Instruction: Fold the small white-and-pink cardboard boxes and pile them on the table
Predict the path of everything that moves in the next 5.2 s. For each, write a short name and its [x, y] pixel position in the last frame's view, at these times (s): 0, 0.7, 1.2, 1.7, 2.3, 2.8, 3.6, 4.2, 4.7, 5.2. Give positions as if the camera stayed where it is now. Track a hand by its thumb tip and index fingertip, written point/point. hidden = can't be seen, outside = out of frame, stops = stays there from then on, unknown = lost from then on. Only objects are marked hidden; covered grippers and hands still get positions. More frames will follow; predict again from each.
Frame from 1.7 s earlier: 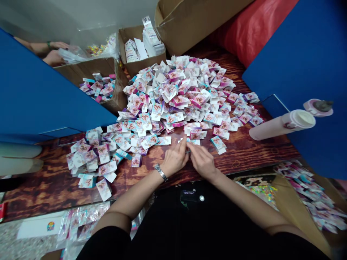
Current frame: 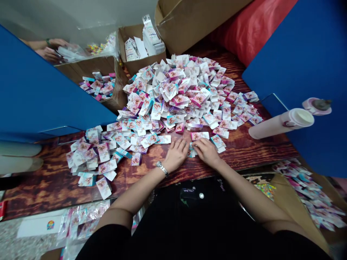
small white-and-pink box with blue sides: [191, 147] [188, 146] [189, 147] [193, 146] [192, 140] [190, 145] [171, 113] hidden hidden hidden
small white-and-pink box with blue sides: hidden hidden hidden hidden hidden hidden [187, 148] [192, 147] [194, 147] [191, 141]
left hand: [186, 154]/[189, 143] [185, 155]/[187, 146] [187, 157]/[188, 145] [191, 155]/[190, 141] [189, 150]/[189, 136] [188, 152]/[189, 138] [178, 125]/[169, 106] [187, 155]/[189, 144] [191, 156]/[189, 142] [188, 150]/[187, 136]
right hand: [193, 146]/[192, 145] [192, 155]/[191, 146] [192, 152]/[190, 150] [195, 149]/[191, 143] [196, 148]/[192, 144] [192, 143]/[190, 140] [190, 152]/[192, 144] [192, 149]/[191, 148] [195, 149]/[192, 143] [196, 146]/[194, 139]

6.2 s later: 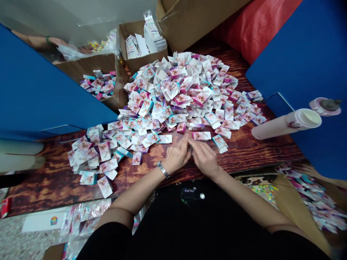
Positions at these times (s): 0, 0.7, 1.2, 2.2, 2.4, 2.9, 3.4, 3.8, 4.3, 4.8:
small white-and-pink box with blue sides: [190, 147] [191, 143] [174, 89] hidden hidden hidden hidden hidden hidden hidden
small white-and-pink box with blue sides: hidden hidden [188, 147] [195, 145] [195, 145] [194, 139] [192, 143] [190, 145] [183, 67] hidden
left hand: [189, 151]/[189, 135] [188, 150]/[188, 133] [186, 114]/[174, 86] [192, 154]/[190, 140] [190, 152]/[192, 140] [190, 149]/[190, 135] [190, 151]/[190, 136] [189, 150]/[190, 132] [196, 106]/[184, 68] [187, 152]/[190, 141]
right hand: [195, 149]/[187, 141] [192, 148]/[189, 137] [193, 147]/[192, 138] [197, 148]/[193, 142] [196, 147]/[194, 142] [197, 147]/[192, 143] [194, 141]/[193, 139] [194, 149]/[187, 140] stops

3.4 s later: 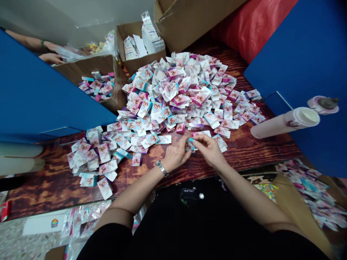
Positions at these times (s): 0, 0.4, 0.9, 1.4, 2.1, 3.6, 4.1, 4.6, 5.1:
small white-and-pink box with blue sides: [191, 143] [190, 146] [180, 68] hidden hidden hidden hidden hidden hidden
small white-and-pink box with blue sides: hidden hidden [187, 146] [193, 148] [193, 140] [191, 141] [192, 143] stops
left hand: [189, 151]/[189, 137] [189, 150]/[189, 133] [194, 107]/[181, 70] [187, 152]/[190, 141] [190, 148]/[190, 135] [190, 149]/[191, 133] stops
right hand: [193, 142]/[192, 139] [194, 150]/[186, 141] [192, 149]/[193, 141] [193, 147]/[192, 143] [195, 148]/[190, 143] [195, 145]/[192, 137] [195, 143]/[193, 138] [194, 145]/[188, 138] [195, 150]/[196, 133]

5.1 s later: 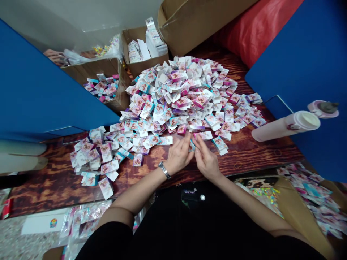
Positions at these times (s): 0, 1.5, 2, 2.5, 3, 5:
left hand: [192, 149]/[192, 132] [135, 158]/[114, 158] [161, 135]/[136, 136] [163, 143]/[142, 136] [169, 151]/[160, 139] [156, 158]/[141, 145]
right hand: [195, 151]/[197, 135] [211, 151]/[212, 138] [204, 131]/[204, 119] [213, 124]/[215, 114] [205, 124]/[209, 111] [208, 140]/[208, 125]

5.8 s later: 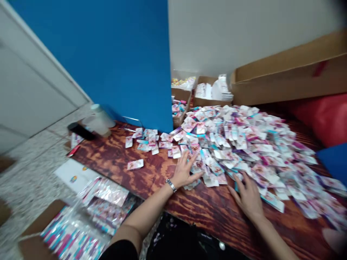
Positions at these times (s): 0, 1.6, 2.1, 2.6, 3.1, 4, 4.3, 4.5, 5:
bunch of folded white-and-pink boxes: [200, 170] [188, 175] [193, 169] [216, 123] hidden hidden hidden hidden hidden
bunch of folded white-and-pink boxes: hidden hidden hidden hidden hidden [226, 156] [248, 110] hidden hidden
left hand: [199, 173]/[195, 155] [167, 159]/[159, 152] [186, 154]/[184, 146] [214, 101]/[218, 105] [167, 146]/[161, 141] [223, 151]/[221, 145] [236, 90]/[235, 88] [221, 135]/[218, 124] [220, 204]/[227, 197]
right hand: [229, 186]/[233, 175] [207, 199]/[209, 185] [196, 180]/[201, 168] [220, 131]/[230, 117] [253, 190]/[264, 180] [227, 165]/[234, 152] [263, 114]/[270, 106] [256, 154]/[258, 144] [244, 199]/[256, 188]

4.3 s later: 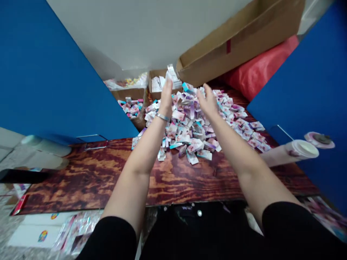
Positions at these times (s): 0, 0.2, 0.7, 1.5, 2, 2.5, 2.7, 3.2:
bunch of folded white-and-pink boxes: hidden hidden [199, 153] [192, 148] [169, 108] hidden hidden hidden
left hand: [168, 80]/[171, 78] [172, 122]/[169, 113] [196, 177]/[200, 169] [185, 158]/[190, 143] [169, 123]/[165, 107] [161, 124]/[154, 112] [165, 131]/[158, 119] [186, 171]/[185, 159]
right hand: [198, 93]/[202, 86] [204, 127]/[205, 118] [212, 165]/[218, 152] [191, 153]/[199, 139] [168, 115]/[174, 100] [186, 135]/[186, 125] [198, 161]/[196, 153] [243, 154]/[249, 147]

